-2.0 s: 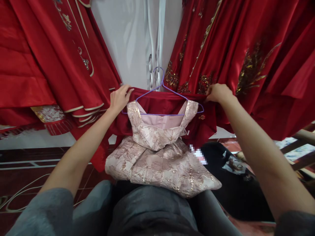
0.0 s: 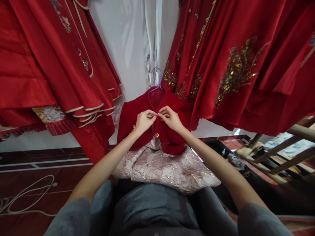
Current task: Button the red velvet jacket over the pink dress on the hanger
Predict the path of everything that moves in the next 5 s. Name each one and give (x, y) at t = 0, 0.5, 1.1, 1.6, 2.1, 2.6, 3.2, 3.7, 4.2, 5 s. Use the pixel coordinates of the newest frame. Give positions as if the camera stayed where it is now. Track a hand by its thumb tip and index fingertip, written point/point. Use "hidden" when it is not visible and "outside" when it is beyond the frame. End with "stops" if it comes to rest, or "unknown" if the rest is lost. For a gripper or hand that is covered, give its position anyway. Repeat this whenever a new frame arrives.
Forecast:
red velvet jacket: (164, 128) (163, 127) (162, 128) (159, 121) (158, 119) (156, 121) stops
left hand: (156, 117)/(156, 115) (159, 115)/(158, 114) (160, 115)/(159, 115) (157, 114)/(159, 114) (162, 124)/(162, 125) (151, 128)/(151, 129) (143, 125)/(141, 124) (142, 123)/(142, 122) (144, 123)/(143, 122) (144, 125)/(143, 123)
right hand: (158, 115)/(160, 113) (160, 112)/(160, 109) (160, 114)/(160, 110) (161, 129)/(161, 111) (172, 126)/(171, 118) (153, 135)/(157, 129) (150, 130)/(155, 126) (145, 122)/(146, 121) stops

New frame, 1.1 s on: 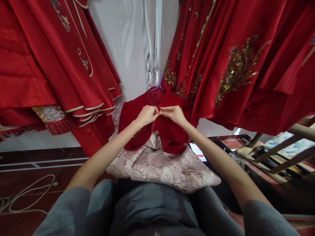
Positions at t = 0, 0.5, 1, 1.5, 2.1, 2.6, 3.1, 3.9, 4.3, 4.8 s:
red velvet jacket: (161, 127) (159, 121) (158, 119) (156, 121) (154, 119) (156, 118) (155, 119) (155, 119) (154, 122) (153, 123)
left hand: (160, 115)/(159, 115) (157, 114)/(159, 114) (162, 123)/(161, 125) (151, 128)/(151, 128) (143, 125)/(141, 123) (142, 123)/(141, 122) (144, 123)/(143, 122) (144, 124)/(143, 123) (134, 138)/(135, 136) (139, 144)/(140, 141)
right hand: (160, 114)/(160, 109) (161, 129)/(161, 111) (172, 126)/(171, 117) (152, 135)/(157, 129) (150, 130)/(155, 126) (145, 122)/(145, 121) (146, 122)/(145, 121) (146, 122)/(145, 121) (162, 133)/(160, 132) (155, 143)/(156, 139)

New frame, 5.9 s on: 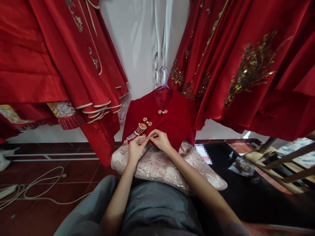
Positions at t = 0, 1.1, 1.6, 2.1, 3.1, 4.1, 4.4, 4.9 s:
red velvet jacket: (159, 122) (159, 122) (159, 122) (159, 122) (159, 120) (161, 121) (164, 120) (167, 119)
left hand: (148, 140)/(146, 137) (144, 139)/(145, 136) (147, 139)/(147, 139) (149, 139)/(147, 138) (149, 120)/(149, 121) (152, 114)/(157, 118) (160, 110)/(162, 111) (162, 109)/(164, 111)
right hand: (149, 137)/(149, 137) (156, 136)/(155, 134) (152, 139)/(150, 136) (150, 141)/(150, 137) (158, 136)/(159, 130) (162, 138)/(164, 136) (164, 139)/(166, 137) (165, 137)/(168, 135)

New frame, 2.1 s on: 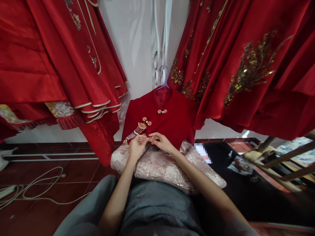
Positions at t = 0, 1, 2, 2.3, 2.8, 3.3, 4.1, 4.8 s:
red velvet jacket: (158, 122) (159, 120) (161, 120) (164, 120) (167, 118) stops
left hand: (149, 139)/(147, 138) (149, 120)/(149, 120) (152, 114)/(157, 117) (159, 109)/(161, 111) (162, 109)/(164, 111) (167, 110)/(167, 111) (166, 110)/(165, 110) (170, 111)/(166, 112)
right hand: (150, 140)/(150, 137) (158, 136)/(158, 130) (162, 138)/(164, 135) (164, 139)/(166, 137) (165, 136)/(168, 135) (164, 137)/(166, 135) (163, 136)/(166, 135) (168, 138)/(169, 136)

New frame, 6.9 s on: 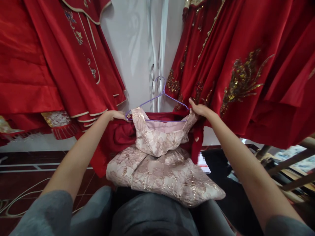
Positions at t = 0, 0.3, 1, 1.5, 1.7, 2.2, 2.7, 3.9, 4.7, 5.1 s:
red velvet jacket: (125, 131) (174, 131) stops
left hand: (131, 121)/(131, 120) (137, 107)/(140, 106) (131, 120)/(127, 118) (160, 126)/(161, 127) (158, 133)/(158, 133) (158, 134)/(158, 136) (156, 134)/(156, 135) (124, 117)/(124, 118) (141, 110)/(141, 110) (127, 126)/(128, 126)
right hand: (187, 100)/(191, 110) (190, 109)/(190, 111) (199, 127)/(197, 128) (190, 119)/(189, 120) (197, 115)/(196, 116) (206, 117)/(205, 117) (208, 117)/(207, 117) (186, 107)/(185, 106) stops

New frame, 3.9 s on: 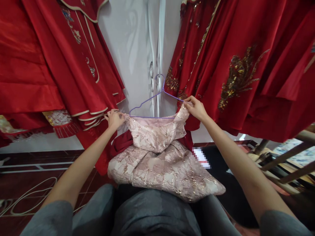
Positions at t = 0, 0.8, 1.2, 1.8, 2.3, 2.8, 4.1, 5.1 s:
pink brocade dress: (160, 157) (161, 156) (161, 157) (161, 156) (161, 156) (160, 155) (158, 172) (158, 172)
red velvet jacket: (123, 142) (123, 142) (123, 142) (124, 138) (122, 134) (146, 102) (159, 105) (157, 128)
left hand: (124, 115)/(124, 116) (141, 107)/(140, 108) (127, 124)/(128, 124) (132, 125)/(129, 128) (133, 120)/(130, 119) (146, 86)/(145, 85) (132, 90)/(130, 90) (155, 119)/(155, 115)
right hand: (185, 103)/(184, 103) (184, 103)/(184, 102) (184, 103)/(184, 103) (184, 103)/(184, 103) (184, 103)/(184, 103) (182, 96)/(182, 102) (211, 100)/(210, 97) (159, 125)/(157, 119)

